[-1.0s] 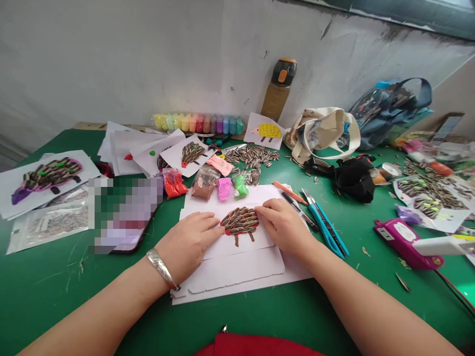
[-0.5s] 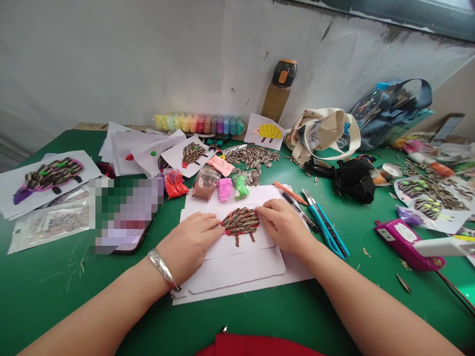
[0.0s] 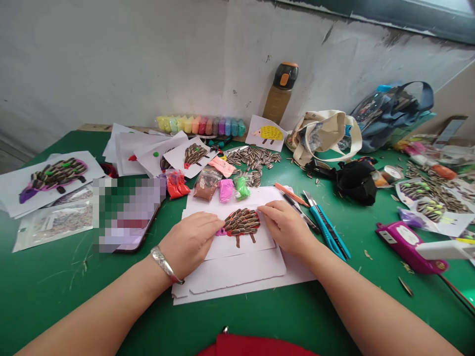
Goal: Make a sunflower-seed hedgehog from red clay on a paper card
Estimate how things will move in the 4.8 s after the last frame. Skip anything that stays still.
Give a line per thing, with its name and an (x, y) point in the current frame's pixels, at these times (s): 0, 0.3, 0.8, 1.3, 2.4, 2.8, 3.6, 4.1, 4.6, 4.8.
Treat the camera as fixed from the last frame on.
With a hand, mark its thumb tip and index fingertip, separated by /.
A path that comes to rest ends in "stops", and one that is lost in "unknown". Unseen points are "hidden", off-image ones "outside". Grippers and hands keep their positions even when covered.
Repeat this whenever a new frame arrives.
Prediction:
small plastic bag of green clay: (242, 188) (242, 188) (239, 189) (246, 196) (230, 228) (232, 232) (224, 236) (224, 242) (227, 241) (230, 240)
left hand: (213, 229)/(226, 225) (216, 229)/(225, 227) (213, 226)/(223, 226) (226, 219)/(221, 197) (238, 229)/(234, 237) (237, 239)/(234, 242) (236, 231)/(237, 240) (237, 227)/(237, 245) (243, 229)/(238, 244) (242, 229)/(238, 243)
right hand: (267, 215)/(255, 212) (266, 209)/(257, 213) (237, 178)/(240, 180) (253, 182)/(253, 168) (248, 220)/(255, 228) (246, 228)/(254, 234) (240, 239)/(227, 233) (239, 239)/(231, 240) (243, 234)/(241, 238) (243, 231)/(244, 235)

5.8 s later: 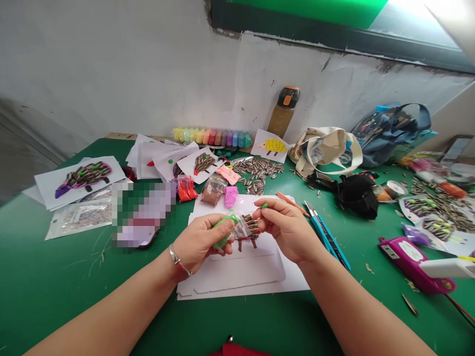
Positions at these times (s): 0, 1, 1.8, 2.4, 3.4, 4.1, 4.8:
small plastic bag of green clay: (229, 229) (219, 219) (220, 216) (220, 217) (220, 218) (219, 218) (231, 232)
left hand: (240, 220)/(236, 231) (231, 211)/(225, 222) (230, 209)/(224, 221) (230, 210)/(224, 221) (230, 210)/(225, 222) (231, 210)/(225, 222) (240, 224)/(238, 237)
right hand: (262, 210)/(257, 205) (264, 206)/(259, 207) (266, 209)/(265, 211) (267, 210)/(257, 208) (259, 223)/(246, 227) (262, 225)/(250, 231) (251, 231)/(242, 225)

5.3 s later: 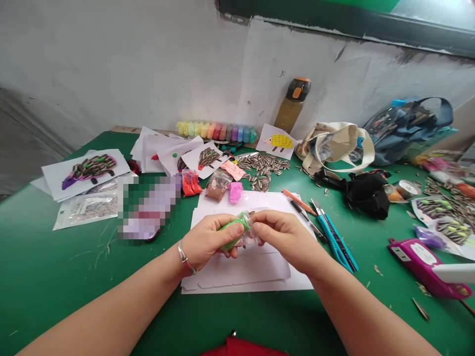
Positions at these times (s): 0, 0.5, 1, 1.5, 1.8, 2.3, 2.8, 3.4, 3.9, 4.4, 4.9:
small plastic bag of green clay: (237, 230) (238, 233) (236, 237) (236, 241) (235, 240) (235, 240) (236, 236) (227, 221) (222, 216) stops
left hand: (248, 225)/(242, 237) (246, 222)/(242, 238) (247, 223)/(245, 240) (248, 224)/(247, 243) (250, 226)/(245, 242) (252, 228)/(246, 242) (251, 228)/(245, 241) (240, 209)/(231, 223) (237, 205)/(227, 218) (235, 205)/(227, 217) (233, 204)/(225, 215)
right hand: (254, 228)/(247, 230) (252, 228)/(251, 225) (251, 237)/(240, 226) (253, 236)/(244, 238) (253, 236)/(244, 234) (255, 235)/(246, 237) (254, 234)/(246, 235) (277, 196)/(273, 206) (273, 200)/(272, 204) (274, 200)/(268, 198) (275, 200)/(269, 198)

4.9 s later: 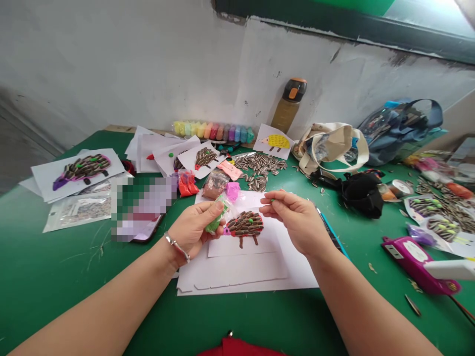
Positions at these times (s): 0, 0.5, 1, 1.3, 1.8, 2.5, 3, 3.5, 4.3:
right hand: (271, 199)/(266, 197) (268, 203)/(266, 201) (266, 206)/(261, 204) (265, 207)/(264, 215) (264, 210)/(260, 211) (259, 211)/(254, 215) (261, 212)/(254, 210) (258, 214)/(253, 213) (259, 209)/(255, 213)

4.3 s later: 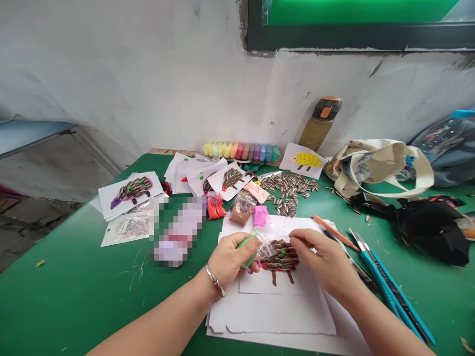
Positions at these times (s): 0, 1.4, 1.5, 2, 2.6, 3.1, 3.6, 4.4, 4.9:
right hand: (293, 239)/(289, 243) (282, 245)/(269, 245) (286, 247)/(269, 243) (292, 251)/(274, 244) (285, 257)/(269, 243) (290, 256)/(272, 241) (282, 254)/(269, 243) (288, 255)/(272, 243) (288, 253)/(271, 244)

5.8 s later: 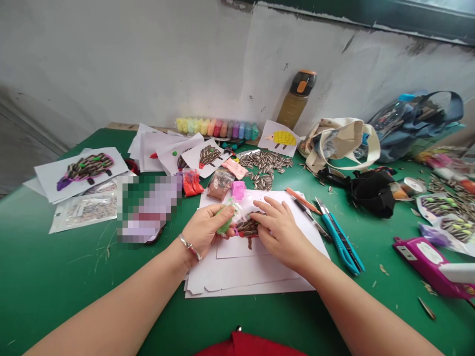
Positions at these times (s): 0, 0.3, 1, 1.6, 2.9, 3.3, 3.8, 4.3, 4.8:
small plastic bag of green clay: (228, 216) (228, 216) (239, 225) (239, 229) (240, 235) (242, 239) (243, 237) (244, 234) (229, 218)
left hand: (242, 206)/(234, 218) (241, 206)/(233, 219) (248, 217)/(243, 231) (257, 225)/(246, 239) (253, 223)/(248, 239) (255, 224)/(249, 244) (255, 222)/(249, 242) (257, 221)/(249, 241) (239, 203)/(229, 219)
right hand: (265, 225)/(249, 221) (266, 225)/(249, 217) (265, 223)/(253, 221) (260, 229)/(254, 228) (257, 237)/(246, 230) (258, 236)/(249, 238) (260, 237)/(256, 241) (261, 234)/(257, 238) (284, 200)/(279, 209)

